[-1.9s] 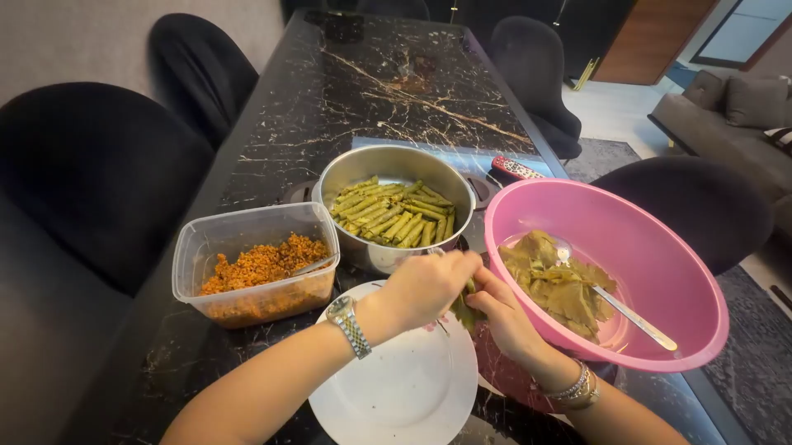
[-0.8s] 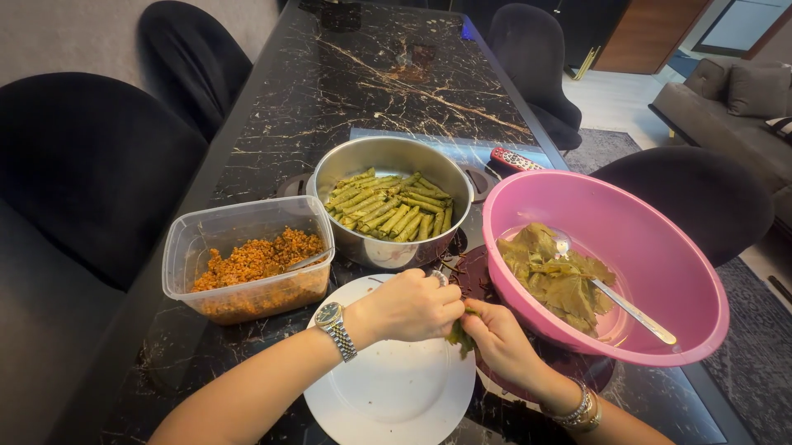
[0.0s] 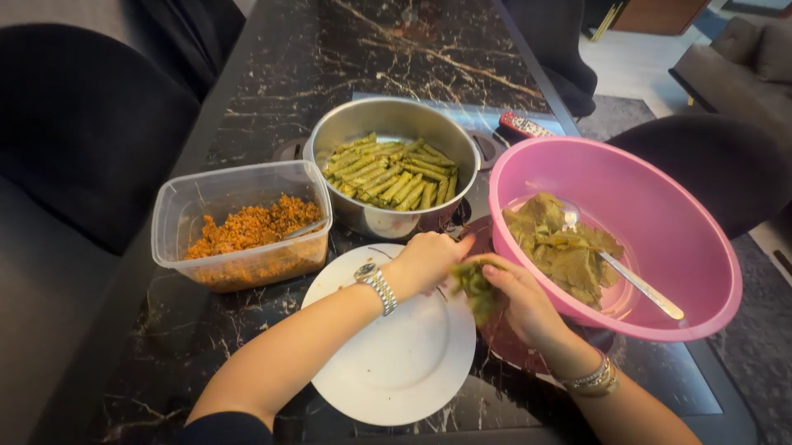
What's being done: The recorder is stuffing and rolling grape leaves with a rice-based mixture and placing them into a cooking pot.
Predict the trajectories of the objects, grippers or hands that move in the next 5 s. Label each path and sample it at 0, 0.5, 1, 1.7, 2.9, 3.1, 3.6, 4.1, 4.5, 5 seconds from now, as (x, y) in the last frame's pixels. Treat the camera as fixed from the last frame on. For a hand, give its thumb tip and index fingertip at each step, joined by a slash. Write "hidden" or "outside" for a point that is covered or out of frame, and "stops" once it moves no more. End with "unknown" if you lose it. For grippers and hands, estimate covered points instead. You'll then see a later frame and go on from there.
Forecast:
green grape leaf: (474, 286) (475, 281) (468, 283) (402, 329) (396, 291) (386, 311) (381, 321) (384, 310) stops
small metal spoon: (303, 230) (303, 230) (303, 230) (303, 230) (303, 230) (303, 230) (303, 230) (302, 237) (256, 222) (304, 227)
left hand: (445, 276)/(464, 248) (455, 253)/(470, 233) (436, 268)/(448, 275) (403, 296)/(412, 301) (373, 326)/(373, 321) (373, 375)/(374, 341) (364, 377)/(348, 348) (364, 371)/(338, 361) (363, 360)/(342, 307) (357, 349)/(308, 295)
right hand: (488, 270)/(464, 269) (499, 263)/(479, 262) (472, 275)/(476, 275) (415, 313)/(406, 296) (435, 319)/(425, 312) (445, 354)/(423, 342) (447, 319)/(429, 304) (325, 243)/(340, 234) (275, 215)/(273, 207) (317, 213)/(315, 218)

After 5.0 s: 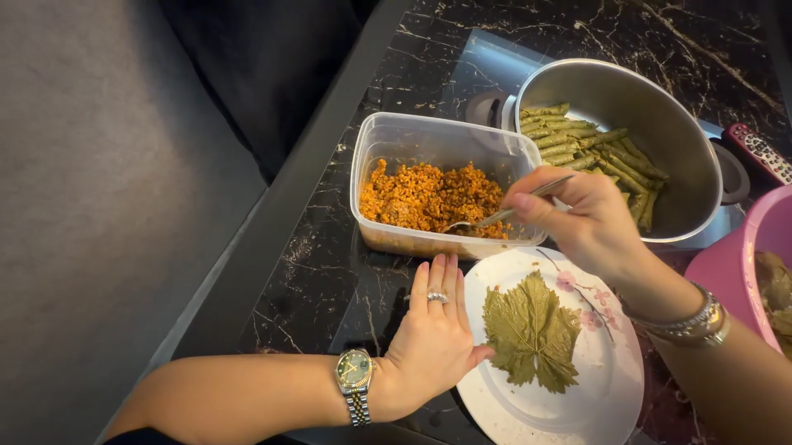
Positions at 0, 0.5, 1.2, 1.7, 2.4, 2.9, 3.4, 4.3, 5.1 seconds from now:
small metal spoon: (501, 214) (579, 198) (589, 340) (583, 336) (617, 215) (452, 204) stops
spoonful of orange rice filling: hidden (506, 195) (545, 336) (537, 329) (562, 348) (534, 339) (551, 345) (517, 337) (527, 345)
left hand: (489, 353)/(451, 275) (487, 365)/(466, 297) (529, 355)/(552, 324) (527, 352)/(516, 345) (559, 355)/(546, 338) (514, 330)/(516, 312) (544, 356)/(532, 346) (517, 331)/(520, 322) (520, 367)/(522, 334)
right hand: (518, 201)/(508, 204) (614, 193)/(606, 193) (618, 343)/(603, 338) (614, 344)/(598, 336) (677, 217)/(661, 209) (594, 320)/(578, 303) (553, 371)/(547, 329) (528, 356)/(524, 326) (530, 370)/(531, 336)

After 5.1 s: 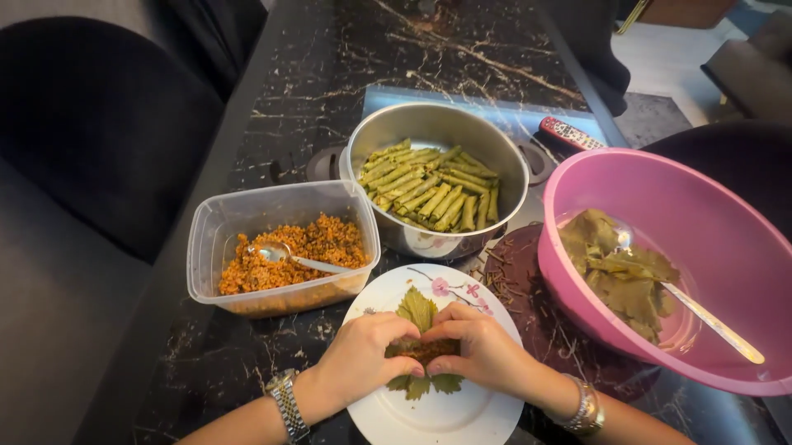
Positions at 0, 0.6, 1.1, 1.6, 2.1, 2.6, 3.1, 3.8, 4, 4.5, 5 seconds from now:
green grape leaf: (421, 342) (423, 331) (418, 326) (421, 317) (420, 328) (404, 320) (406, 320) (408, 308) (410, 306) (410, 309) (396, 322)
spoonful of orange rice filling: (422, 350) (424, 344) (425, 339) (418, 334) (413, 344) hidden hidden hidden hidden hidden hidden
left hand: (420, 373)/(414, 341) (433, 346)/(429, 340) (416, 328)/(418, 320) (436, 347)/(427, 330) (421, 322)/(429, 323) (387, 351)/(416, 336) (406, 333)/(403, 331) (419, 361)/(435, 334) (427, 363)/(433, 335) (414, 352)/(426, 326) (373, 325)/(376, 313)
right hand: (432, 371)/(424, 340) (447, 354)/(437, 335) (482, 375)/(457, 361) (451, 329)/(453, 320) (448, 394)/(417, 372) (426, 350)/(428, 341) (439, 327)/(428, 313) (472, 295)/(465, 283) (455, 316)/(466, 308) (455, 326)/(445, 312) (427, 376)/(396, 342)

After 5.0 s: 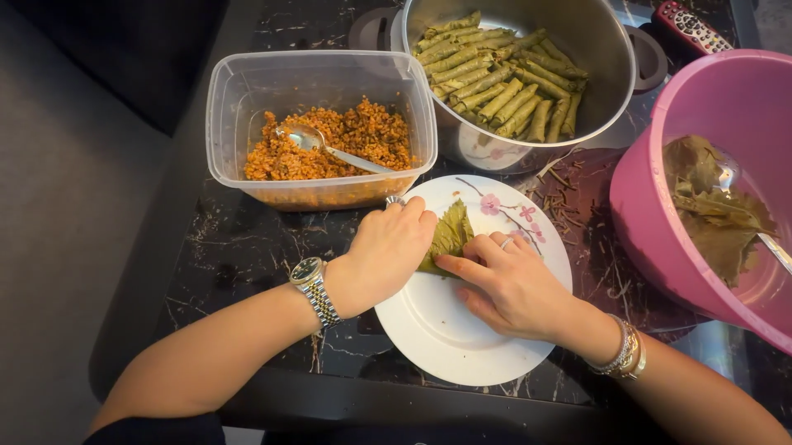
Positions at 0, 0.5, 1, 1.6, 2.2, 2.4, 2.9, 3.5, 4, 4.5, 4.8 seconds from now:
green grape leaf: (448, 240) (452, 232) (461, 235) (461, 229) (458, 221) (459, 220) (457, 220) (453, 209) (453, 208) (515, 52) hidden
left hand: (414, 239)/(418, 227) (417, 239)/(422, 229) (450, 260)/(448, 241) (456, 268)/(463, 250) (451, 256)/(455, 252) (456, 263)/(451, 253) (448, 245)/(449, 237) (434, 234)/(443, 223) (433, 229)/(442, 218) (444, 291)/(449, 283) (441, 293)/(441, 284)
right hand: (466, 298)/(439, 260) (476, 282)/(443, 257) (473, 289)/(456, 263) (484, 270)/(480, 251) (475, 254)/(478, 244) (474, 262)/(472, 244) (468, 256)/(463, 239) (470, 243)/(459, 220) (471, 237)/(452, 209) (538, 70)/(530, 53) (442, 22)/(433, 19)

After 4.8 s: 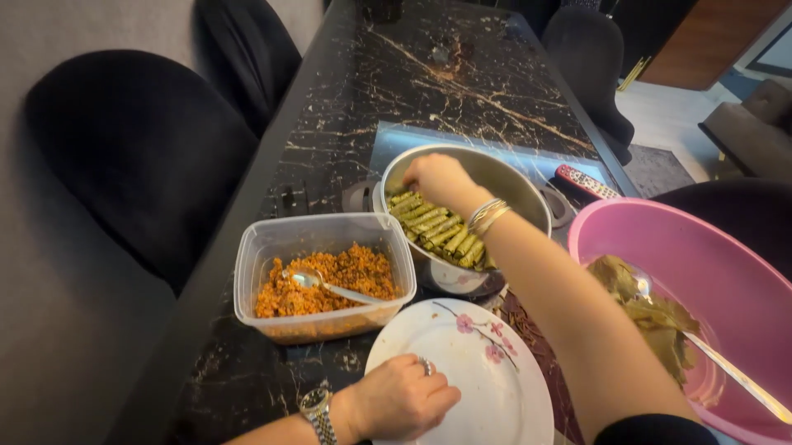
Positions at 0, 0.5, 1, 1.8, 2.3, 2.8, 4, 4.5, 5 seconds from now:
green grape leaf: hidden hidden hidden (458, 429) (454, 413) (451, 400) (471, 351) (470, 363) (479, 372)
left hand: (438, 414)/(438, 403) (440, 405)/(449, 394) (428, 396)/(446, 383) (472, 390)/(502, 373) (469, 403)/(460, 409) (466, 371)/(478, 381) (489, 394)/(467, 349) (449, 352)/(469, 354) (461, 354)/(470, 362)
right hand: (414, 187)/(408, 185) (511, 198)/(494, 178) (657, 328)/(660, 319) (496, 413)/(478, 386) (476, 410)/(480, 401) (526, 333)/(531, 334) (510, 337)/(487, 341) (473, 390)/(475, 352) (509, 349)/(499, 345)

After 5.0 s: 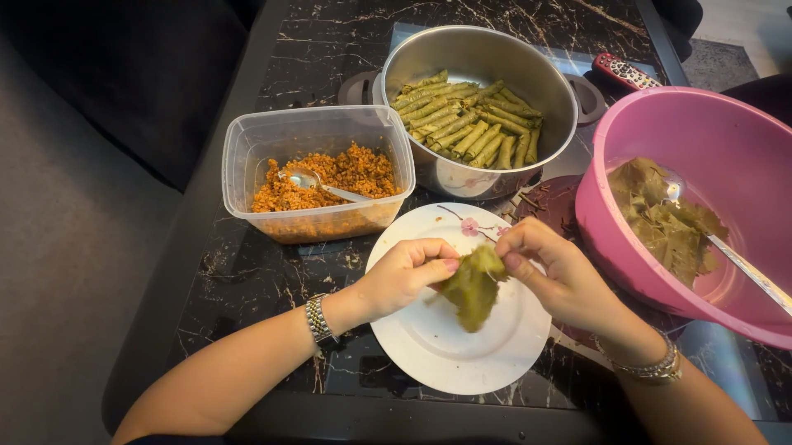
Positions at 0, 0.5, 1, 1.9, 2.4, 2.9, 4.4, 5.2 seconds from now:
green grape leaf: (473, 284) (483, 280) (465, 241) (440, 285) (448, 285) (450, 284) (446, 289) (442, 300)
left hand: (455, 267)/(465, 275) (455, 262)/(461, 262) (450, 254)/(455, 240) (421, 363)/(406, 348) (429, 302)/(424, 297) (439, 260)/(437, 255) (414, 382)/(411, 360) (390, 300)/(385, 284)
right hand: (505, 262)/(496, 258) (507, 253)/(492, 244) (499, 269)/(501, 246) (465, 322)/(458, 296) (458, 324)/(458, 298) (458, 310)/(446, 288) (482, 374)/(471, 363) (359, 195)/(365, 185)

